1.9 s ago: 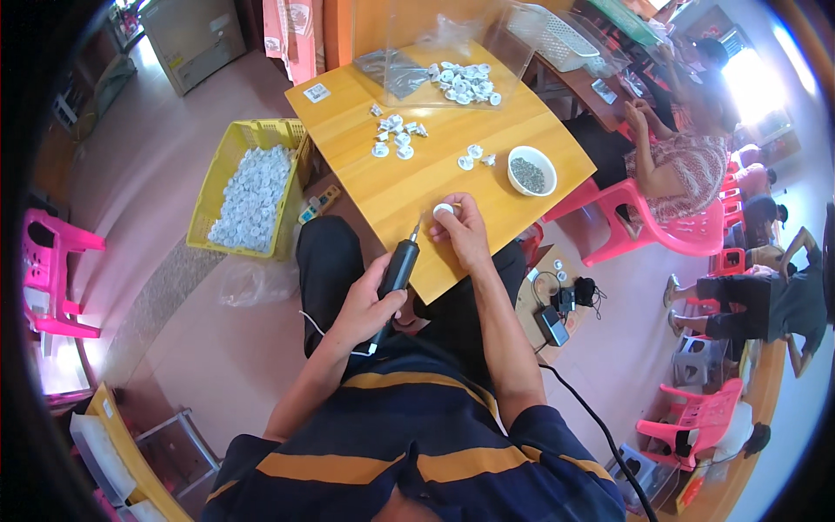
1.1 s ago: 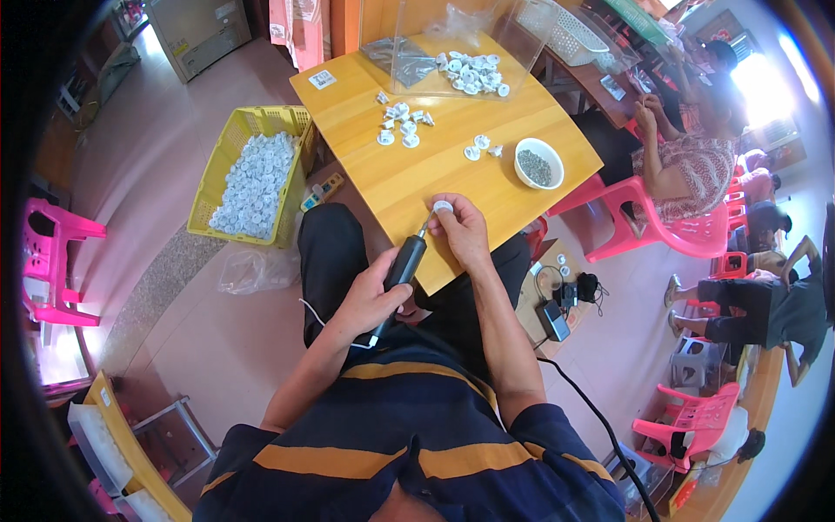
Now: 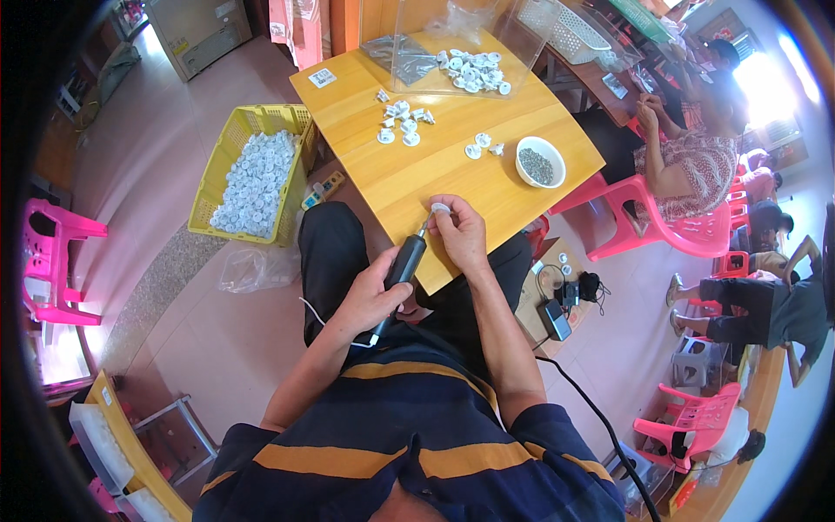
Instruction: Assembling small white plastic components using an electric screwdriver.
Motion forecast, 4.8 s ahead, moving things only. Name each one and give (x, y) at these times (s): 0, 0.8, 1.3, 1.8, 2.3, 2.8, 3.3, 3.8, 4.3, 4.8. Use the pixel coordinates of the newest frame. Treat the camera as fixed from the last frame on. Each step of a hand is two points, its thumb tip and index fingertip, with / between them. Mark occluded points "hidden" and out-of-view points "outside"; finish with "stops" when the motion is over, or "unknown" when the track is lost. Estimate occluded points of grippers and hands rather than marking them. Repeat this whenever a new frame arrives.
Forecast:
black electric screwdriver: (403, 269) (402, 268) (401, 271) (400, 270) (400, 269) (399, 268) (400, 268) (401, 270) (400, 265) (387, 257)
small round white plastic component: (440, 209) (438, 210) (434, 211) (434, 213) (433, 213) (433, 214) (434, 215) (435, 215) (439, 203) (416, 151)
left hand: (408, 288)/(409, 254) (408, 288)/(409, 254) (409, 289)/(409, 256) (406, 288)/(409, 256) (404, 289)/(407, 254) (403, 287)/(407, 253) (403, 287)/(407, 254) (406, 287)/(410, 255) (404, 282)/(408, 249) (393, 271)/(391, 236)
right hand: (436, 207)/(430, 202) (435, 210)/(429, 204) (433, 212)/(426, 207) (433, 215)/(425, 208) (432, 215)/(424, 208) (431, 217)/(423, 209) (430, 213)/(423, 208) (430, 213)/(424, 209) (435, 199)/(428, 197) (425, 151)/(426, 134)

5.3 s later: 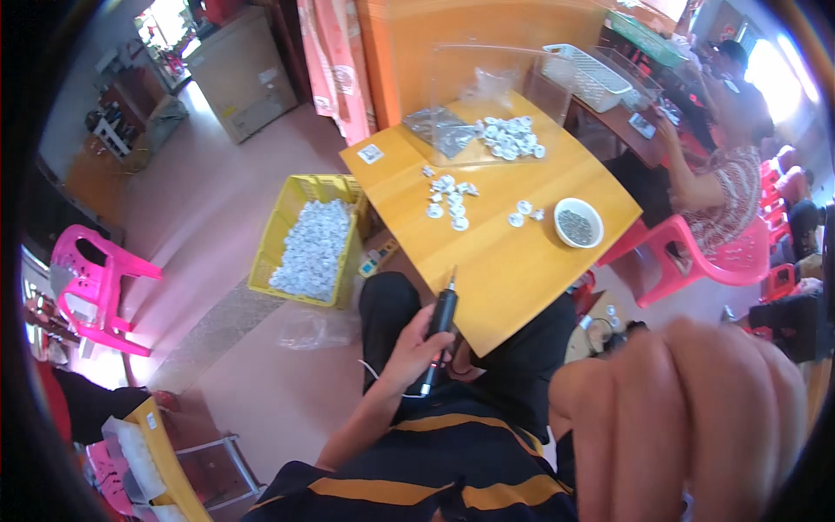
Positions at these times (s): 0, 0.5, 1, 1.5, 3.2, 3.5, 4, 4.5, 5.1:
black electric screwdriver: (441, 324) (449, 323) (450, 323) (448, 325) (448, 326) (442, 337) (461, 377) (463, 382) (457, 384)
left hand: (456, 337)/(453, 304) (458, 336)/(456, 305) (459, 336)/(457, 304) (459, 338)/(455, 307) (458, 340)/(453, 309) (454, 352)/(449, 313) (469, 396)/(472, 358) stops

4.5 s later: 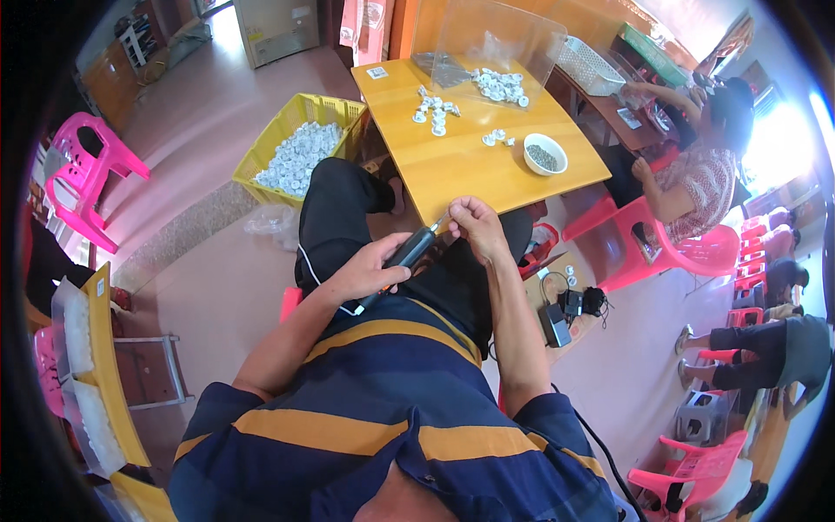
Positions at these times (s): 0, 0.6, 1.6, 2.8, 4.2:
right hand: (452, 205)/(451, 209) (449, 207)/(449, 207) (452, 208)/(452, 207) (449, 207)/(449, 203) (440, 200)/(443, 191)

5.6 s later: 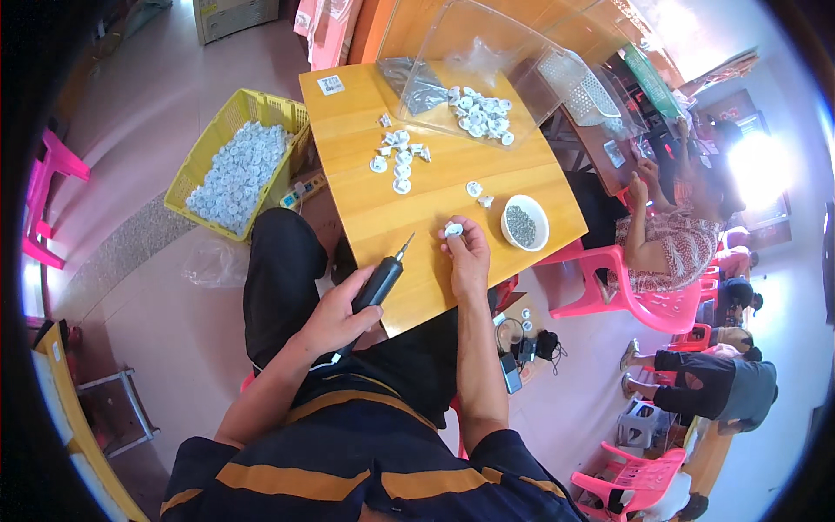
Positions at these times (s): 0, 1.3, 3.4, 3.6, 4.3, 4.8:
black electric screwdriver: (374, 288) (387, 285) (387, 283) stops
small round white plastic component: (453, 230) (442, 239) (434, 241) stops
left hand: (379, 313)/(379, 273) (391, 308)/(390, 266) (387, 307)/(394, 274) (389, 304)/(396, 270) (388, 304)/(395, 270) (383, 299)/(391, 260)
right hand: (450, 232)/(452, 220) (436, 237)/(431, 227) (430, 242)/(425, 232) stops

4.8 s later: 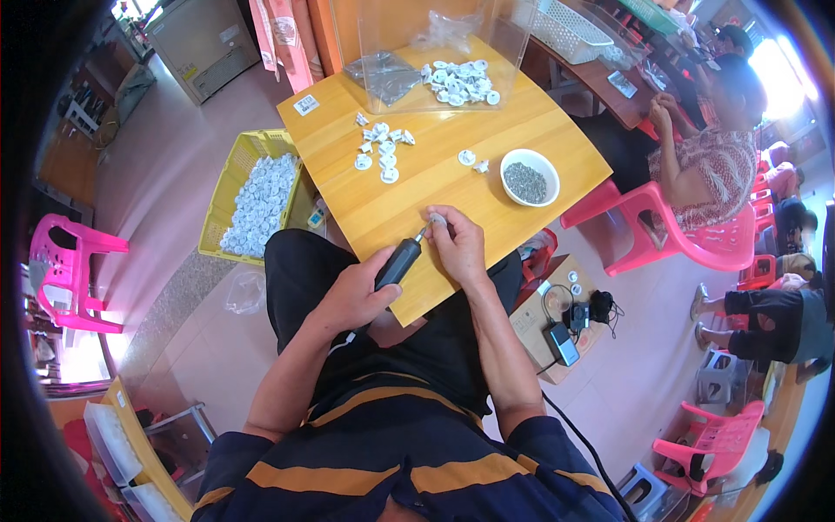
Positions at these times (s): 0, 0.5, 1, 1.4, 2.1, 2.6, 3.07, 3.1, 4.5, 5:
black electric screwdriver: (395, 268) (392, 266) (393, 265) (392, 264) (394, 265) (390, 302) (383, 299) (383, 299) (396, 306) (400, 304)
small round white plastic component: (437, 218) (437, 218) (439, 217) (439, 218) (440, 218) (403, 211) (369, 155) stops
left hand: (393, 289)/(396, 249) (394, 289)/(393, 250) (395, 287)/(396, 245) (394, 287)/(395, 245) (398, 287)/(400, 249) (399, 315)/(404, 281) (390, 317)/(393, 280) (390, 318)/(393, 280) (400, 324)/(406, 282) (401, 325)/(407, 282)
right hand: (434, 219)/(428, 211) (435, 219)/(428, 210) (435, 220)/(428, 211) (435, 220)/(428, 211) (437, 216)/(430, 208) (425, 205)/(421, 198) (451, 180)/(456, 150) (460, 178)/(465, 150) (525, 172)/(531, 170) (541, 161)/(545, 163)

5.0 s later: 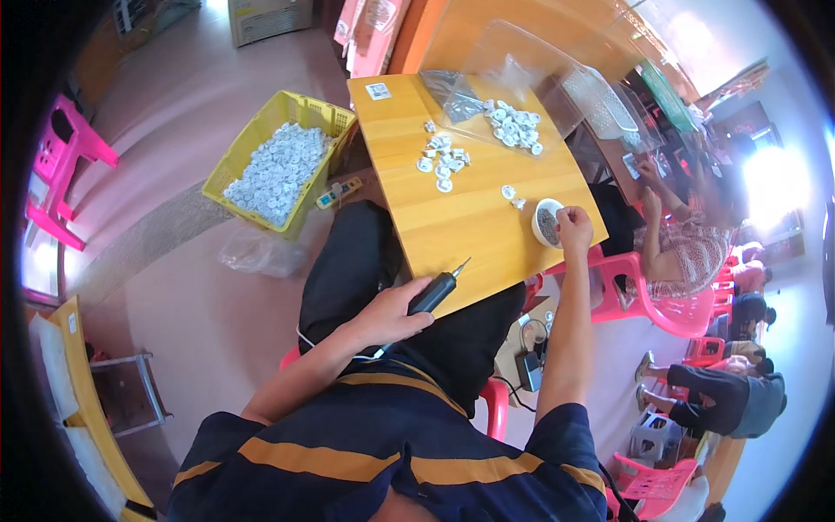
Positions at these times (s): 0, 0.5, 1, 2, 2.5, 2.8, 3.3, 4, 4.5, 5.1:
black electric screwdriver: (425, 300) (416, 296) (418, 296) (414, 290) stops
small round white plastic component: (519, 204) (519, 204) (519, 204) (519, 204) (519, 204) (508, 210) (488, 221) (477, 224) (459, 232) (457, 239)
left hand: (425, 319)/(434, 282) (420, 314)/(426, 280) (421, 315)/(427, 280) (422, 310)/(426, 278) (414, 306)/(419, 271) stops
right hand: (555, 210)/(557, 213) (470, 233)/(471, 228) (464, 246)/(463, 240) (459, 242)/(458, 226) (509, 204)/(526, 190) (505, 204)/(512, 203) (483, 223)/(489, 213) (474, 224)/(478, 220) (458, 232)/(457, 226) (454, 240)/(447, 233)

